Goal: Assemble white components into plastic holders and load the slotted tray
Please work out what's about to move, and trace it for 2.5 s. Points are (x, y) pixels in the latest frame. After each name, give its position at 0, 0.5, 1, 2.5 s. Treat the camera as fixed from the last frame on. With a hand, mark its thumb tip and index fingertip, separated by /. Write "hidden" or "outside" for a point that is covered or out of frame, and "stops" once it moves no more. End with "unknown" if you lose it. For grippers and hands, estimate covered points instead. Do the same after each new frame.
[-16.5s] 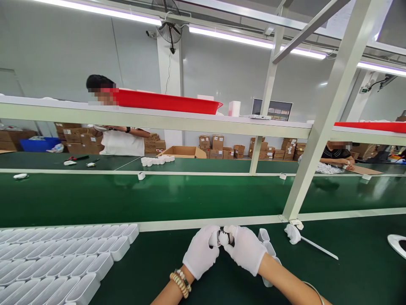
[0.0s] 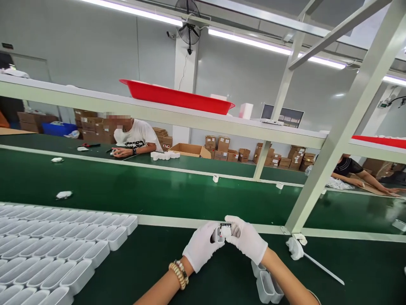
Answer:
right hand: (226, 239)/(223, 223) (228, 239)/(221, 230) (229, 241)/(225, 240) (226, 247)/(221, 240)

